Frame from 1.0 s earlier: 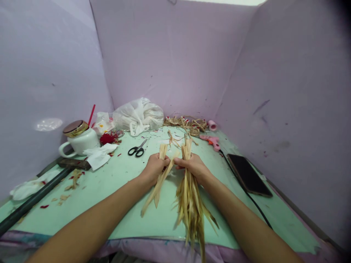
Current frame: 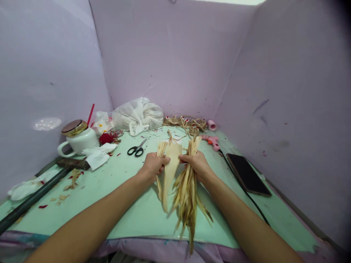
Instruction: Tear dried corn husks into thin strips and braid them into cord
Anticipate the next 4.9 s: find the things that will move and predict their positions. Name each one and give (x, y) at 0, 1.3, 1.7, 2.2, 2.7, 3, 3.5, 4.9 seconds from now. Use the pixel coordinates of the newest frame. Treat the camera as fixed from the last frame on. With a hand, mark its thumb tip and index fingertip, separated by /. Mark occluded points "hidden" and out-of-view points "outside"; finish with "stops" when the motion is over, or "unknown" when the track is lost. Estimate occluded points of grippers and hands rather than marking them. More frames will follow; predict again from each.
bundle of corn husk strips: (189, 184) (187, 189) (187, 189) (187, 188) (189, 188) (191, 186) (231, 177) (189, 189)
wide dried corn husk: (169, 169) (169, 172) (169, 173) (169, 171) (171, 171) (170, 167) (161, 166) (173, 173)
left hand: (170, 160)/(166, 161) (171, 164)/(166, 165) (173, 164)/(168, 166) (174, 162)/(167, 163) (177, 165)/(172, 165) (174, 160)/(168, 161) (167, 158)/(161, 158) (173, 167)/(167, 166)
right hand: (178, 156)/(183, 154) (175, 164)/(175, 159) (176, 165)/(176, 160) (176, 162)/(176, 157) (178, 165)/(174, 159) (182, 159)/(183, 153) (225, 145)/(219, 135) (175, 166)/(173, 160)

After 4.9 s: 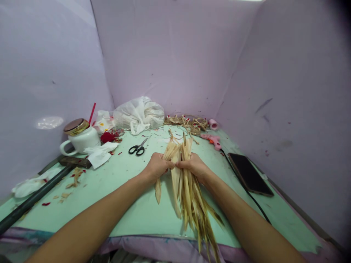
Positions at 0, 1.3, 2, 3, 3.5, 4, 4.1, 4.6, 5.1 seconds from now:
bundle of corn husk strips: (191, 188) (237, 175) (191, 187) (192, 187) (191, 188) (190, 188) (190, 188) (190, 188) (200, 185)
wide dried corn husk: (174, 172) (158, 161) (163, 169) (167, 174) (166, 174) (167, 177) (168, 177) (168, 174) (168, 169)
left hand: (174, 166)/(168, 165) (166, 157)/(161, 158) (178, 160)/(173, 162) (177, 162)/(175, 162) (176, 161)/(174, 161) (177, 163)/(176, 164) (178, 165)/(175, 165) (178, 163)/(176, 162) (173, 158)/(169, 158)
right hand: (176, 165)/(174, 159) (224, 138)/(218, 130) (180, 156)/(178, 158) (178, 159)/(183, 159) (176, 160)/(179, 157) (176, 164)/(178, 159) (176, 165)/(178, 159) (178, 163)/(177, 158) (188, 156)/(188, 150)

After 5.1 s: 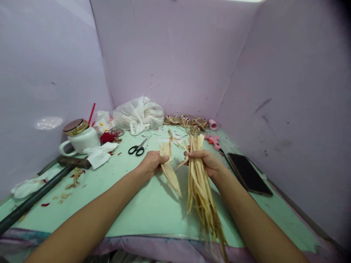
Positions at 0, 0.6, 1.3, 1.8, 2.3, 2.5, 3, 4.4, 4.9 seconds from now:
bundle of corn husk strips: (200, 184) (197, 186) (190, 188) (189, 189) (194, 183) (207, 178) (208, 181) (189, 189) (189, 188)
wide dried corn husk: (168, 169) (166, 172) (172, 178) (171, 178) (169, 169) (168, 164) (165, 169) (173, 177) (172, 174)
left hand: (173, 158)/(169, 158) (174, 158)/(170, 159) (175, 166)/(172, 168) (177, 166)/(175, 166) (172, 159)/(169, 160) (169, 158)/(166, 159) (172, 158)/(169, 161) (175, 167)/(171, 169) (177, 163)/(172, 166)
right hand: (188, 155)/(187, 150) (186, 159)/(182, 153) (177, 164)/(174, 158) (176, 165)/(173, 158) (184, 156)/(186, 151) (198, 150)/(197, 143) (195, 152)/(189, 145) (178, 168)/(172, 161) (177, 163)/(178, 159)

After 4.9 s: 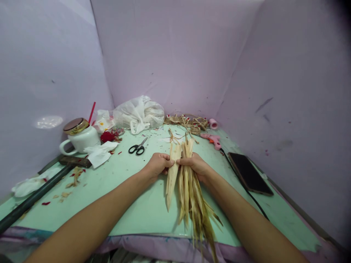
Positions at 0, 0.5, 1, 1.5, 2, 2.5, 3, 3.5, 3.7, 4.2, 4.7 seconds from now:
bundle of corn husk strips: (190, 188) (210, 182) (234, 176) (191, 187) (189, 187) (188, 187) (188, 187) (187, 187) (189, 186) (211, 179) (190, 188)
wide dried corn husk: (173, 173) (172, 167) (167, 165) (172, 174) (173, 176) (172, 175) (173, 177) (171, 176) (172, 169) (167, 159) (168, 171)
left hand: (177, 163)/(173, 165) (177, 159)/(171, 162) (171, 158)/(166, 159) (177, 164)/(172, 166) (178, 162)/(171, 163) (178, 162)/(171, 163) (175, 163)/(172, 164) (176, 161)/(172, 163) (175, 159)/(172, 161) (166, 148)/(161, 151) (177, 159)/(174, 162)

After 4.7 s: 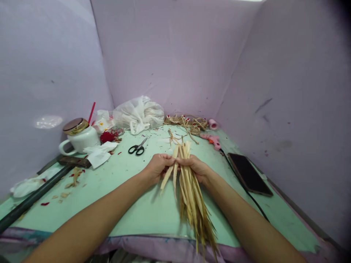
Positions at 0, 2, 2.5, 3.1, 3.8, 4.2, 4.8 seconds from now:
bundle of corn husk strips: (190, 188) hidden hidden (187, 144) (188, 150) (187, 148) (187, 146)
left hand: (177, 160)/(174, 163) (189, 161)/(186, 157) (184, 144)/(183, 144) (172, 136)/(169, 136) (173, 139)/(170, 137) (172, 139)/(169, 137) (169, 139)/(166, 137)

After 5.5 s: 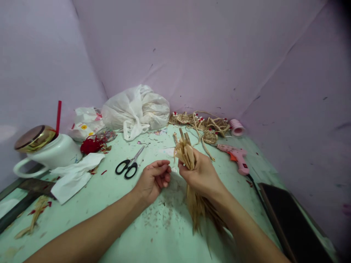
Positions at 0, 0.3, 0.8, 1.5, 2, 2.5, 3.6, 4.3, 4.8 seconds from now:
bundle of corn husk strips: (195, 188) (208, 191) (238, 179) (210, 191) (196, 192) (127, 184) (113, 164) stops
partly braided husk cord: (176, 145) (176, 145) (176, 145) (176, 145) (176, 145) (176, 145) (177, 154) (173, 148) (173, 151)
left hand: (170, 168)/(170, 165) (163, 165)/(161, 162) outside/(250, 232) (127, 153)/(126, 143) (156, 162)/(157, 149) unknown
right hand: (179, 166)/(177, 160) (190, 175)/(186, 169) (226, 153)/(227, 147) (185, 168)/(188, 165) (166, 165)/(173, 167) (128, 140)/(122, 147) (188, 145)/(184, 146) (188, 138)/(185, 139) (175, 128)/(177, 133)

